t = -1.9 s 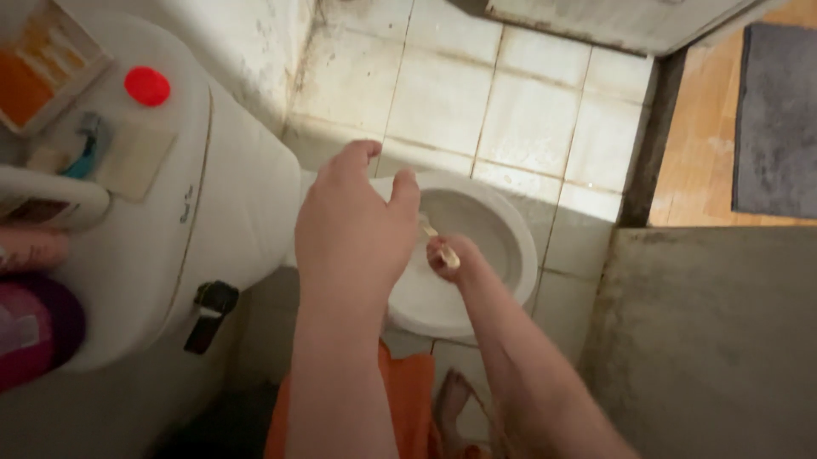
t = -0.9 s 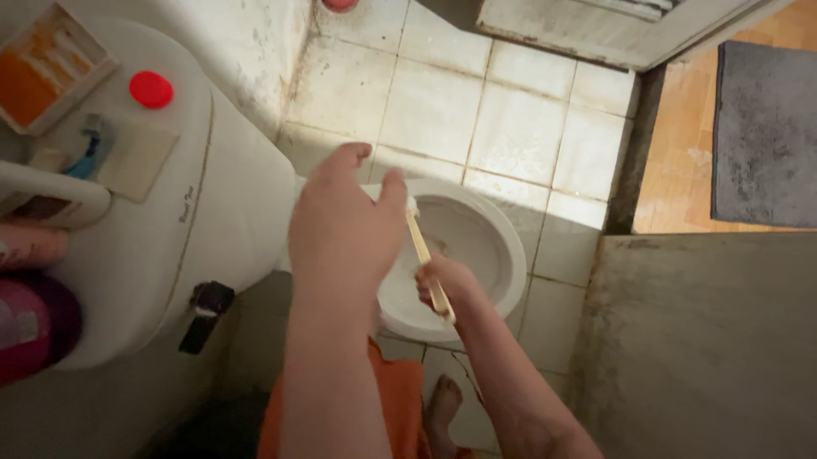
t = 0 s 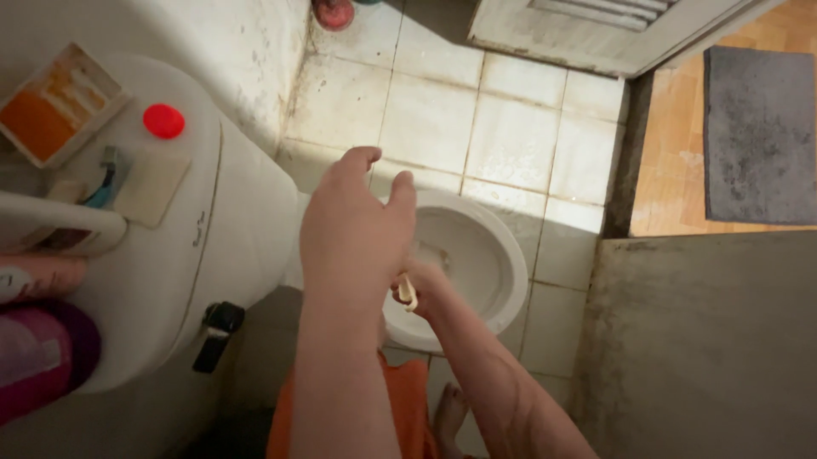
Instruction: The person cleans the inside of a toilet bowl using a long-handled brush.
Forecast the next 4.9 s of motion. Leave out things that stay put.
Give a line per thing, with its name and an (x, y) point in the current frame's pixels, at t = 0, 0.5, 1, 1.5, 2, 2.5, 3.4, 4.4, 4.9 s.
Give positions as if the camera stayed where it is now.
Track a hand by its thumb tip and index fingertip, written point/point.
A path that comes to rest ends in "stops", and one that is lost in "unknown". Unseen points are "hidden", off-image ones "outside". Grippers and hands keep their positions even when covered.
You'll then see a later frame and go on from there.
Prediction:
cream long-handled toilet brush: (402, 280) (426, 247) (438, 240) (451, 242) (442, 241) (470, 246) (458, 242) (416, 268) (413, 272)
left hand: (402, 176)/(371, 152) (399, 172)/(367, 151) (411, 176)/(379, 151) (412, 170)/(379, 147) (421, 169)/(388, 145) (423, 170)/(390, 147) (426, 170)/(393, 146) (419, 171)/(387, 148) (414, 163)/(380, 141)
right hand: (392, 262)/(389, 266) (426, 263)/(427, 267) (440, 246)/(440, 249) (453, 248)/(453, 250) (442, 248)/(440, 252) (470, 255)/(472, 257) (460, 245)/(461, 248) (398, 246)/(403, 254) (408, 285)/(401, 276)

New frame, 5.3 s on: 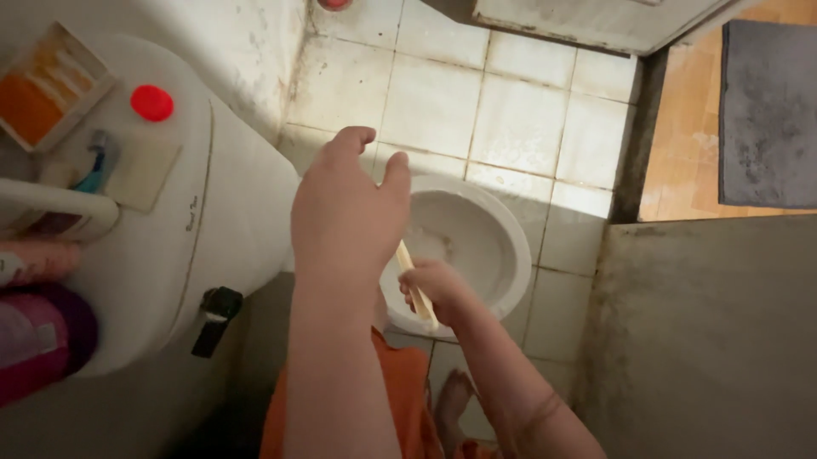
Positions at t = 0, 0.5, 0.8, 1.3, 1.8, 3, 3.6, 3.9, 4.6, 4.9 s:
cream long-handled toilet brush: (406, 264) (390, 277) (385, 291) (387, 280) (433, 237) (472, 235) stops
left hand: (396, 158)/(364, 137) (399, 157)/(367, 136) (406, 159)/(373, 135) (406, 165)/(374, 142) (412, 180)/(383, 156) (457, 188)/(428, 166) (448, 186)/(416, 162) (440, 183)/(405, 157) (425, 178)/(395, 155) (424, 176)/(392, 154)
right hand: (406, 281)/(402, 282) (382, 285)/(376, 280) (380, 301)/(372, 298) (375, 273)/(372, 273) (436, 243)/(434, 244) (475, 237)/(469, 236) (470, 244)/(470, 245) stops

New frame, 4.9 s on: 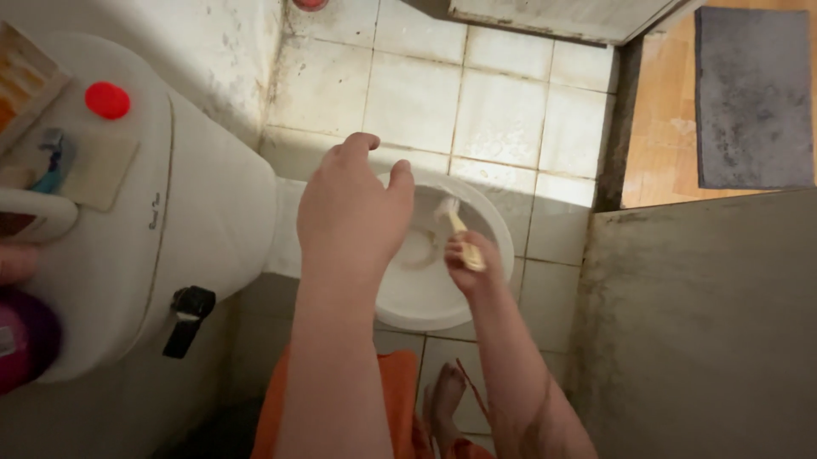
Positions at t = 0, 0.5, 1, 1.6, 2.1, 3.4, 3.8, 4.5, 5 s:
cream long-handled toilet brush: (461, 229) (439, 216) (426, 220) (417, 235) (404, 243) (378, 283) (399, 254) (433, 223) (450, 224)
left hand: (401, 164)/(369, 143) (395, 162)/(364, 139) (383, 152)/(352, 132) (388, 154)/(356, 134) (379, 151)/(347, 129) (380, 143)/(347, 121) (386, 144)/(354, 121) (398, 146)/(364, 123) (406, 150)/(375, 128)
right hand: (463, 235)/(462, 234) (445, 219)/(444, 219) (430, 225)/(426, 227) (407, 215)/(400, 218) (385, 220)/(377, 222) (353, 259)/(347, 252) (386, 231)/(380, 236) (437, 222)/(435, 225) (456, 224)/(452, 224)

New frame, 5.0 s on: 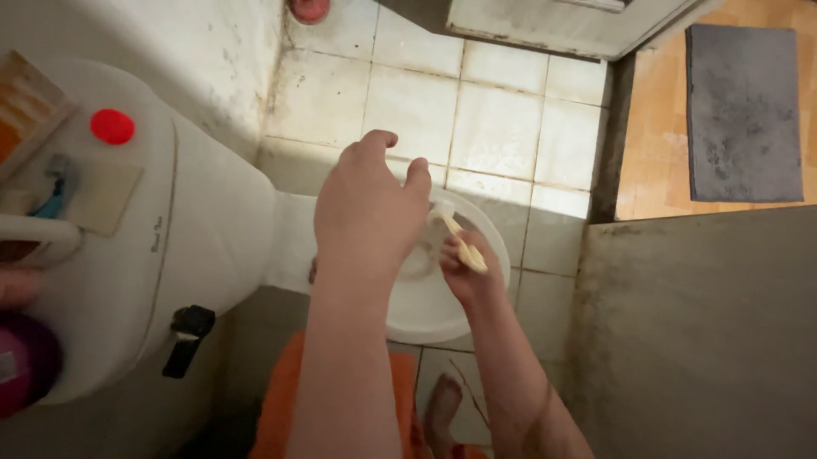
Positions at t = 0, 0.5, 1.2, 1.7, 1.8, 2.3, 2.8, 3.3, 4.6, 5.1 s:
cream long-handled toilet brush: (457, 232) (476, 241) (494, 247) (488, 247) (484, 246) (503, 253) (513, 263) (505, 256) (516, 243) (496, 232)
right hand: (462, 232)/(458, 232) (482, 247)/(477, 247) (504, 252)/(499, 255) (497, 249)/(495, 251) (487, 244)/(486, 245) (517, 260)/(510, 262) (526, 266)/(520, 264) (518, 255)/(516, 258) (532, 247)/(523, 244) (507, 228)/(503, 231)

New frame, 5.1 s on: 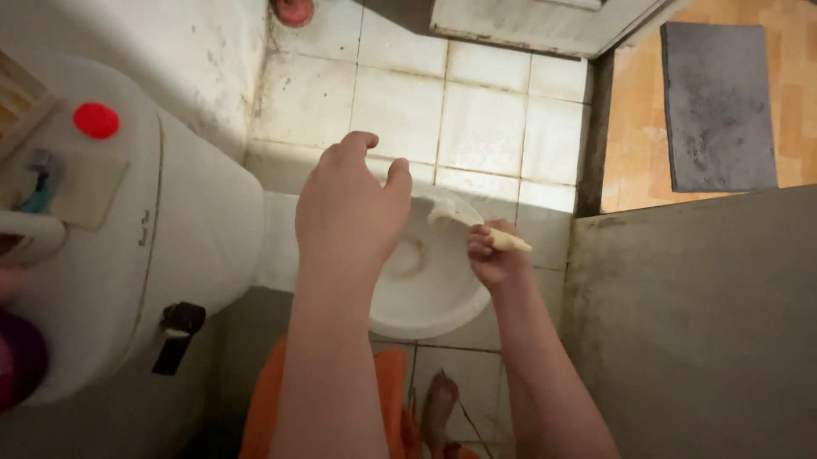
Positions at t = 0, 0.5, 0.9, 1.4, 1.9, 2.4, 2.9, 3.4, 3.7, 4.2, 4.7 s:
cream long-handled toilet brush: (477, 226) (503, 265) (514, 252) (488, 236) (458, 266) (478, 273) (476, 276) (481, 274) (486, 284) (492, 265) (474, 265)
left hand: (399, 162)/(369, 139) (399, 166)/(367, 144) (402, 176)/(371, 155) (404, 188)/(372, 169) (401, 191)/(370, 171) (415, 197)/(388, 180) (454, 237)/(428, 227) (460, 257)/(433, 240) (445, 244)/(419, 235) (457, 244)/(430, 233) (431, 224)/(403, 207)
right hand: (488, 221)/(484, 224) (516, 272)/(501, 259) (560, 251)/(519, 237) (484, 236)/(483, 226) (440, 283)/(426, 274) (476, 303)/(459, 300) (472, 301)/(459, 295) (479, 299)/(466, 295) (476, 301)/(468, 297) (483, 284)/(476, 280) (471, 292)/(458, 288)

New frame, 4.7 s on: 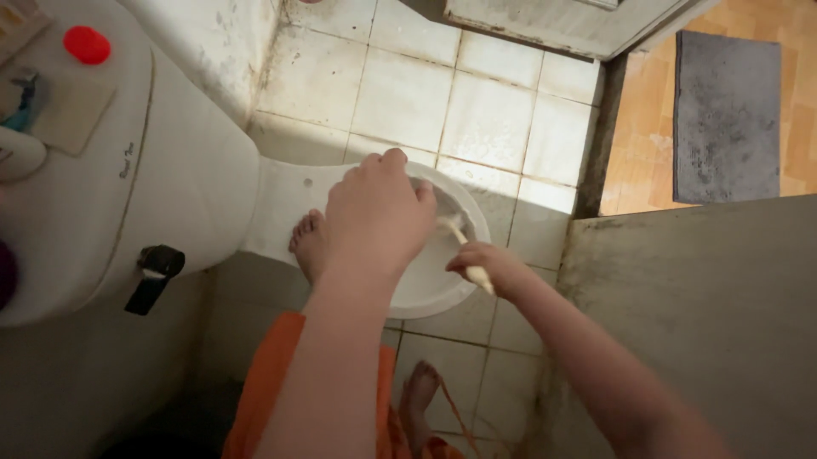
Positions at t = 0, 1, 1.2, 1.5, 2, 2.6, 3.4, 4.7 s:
cream long-handled toilet brush: (466, 247) (491, 258) (476, 260) (462, 274) (490, 273) (476, 278) (446, 285) (422, 274)
left hand: (423, 184)/(397, 167) (427, 176)/(401, 171) (428, 178)/(401, 170) (423, 173)/(396, 164) (419, 158)/(398, 157) (395, 143)/(368, 137) (374, 141)/(344, 126) (339, 137)/(310, 121)
right hand: (461, 274)/(448, 268) (483, 250)/(481, 246) (466, 255)/(464, 250) (454, 272)/(450, 265) (486, 253)/(485, 249) (478, 256)/(476, 253) (438, 270)/(439, 273) (440, 262)/(432, 268)

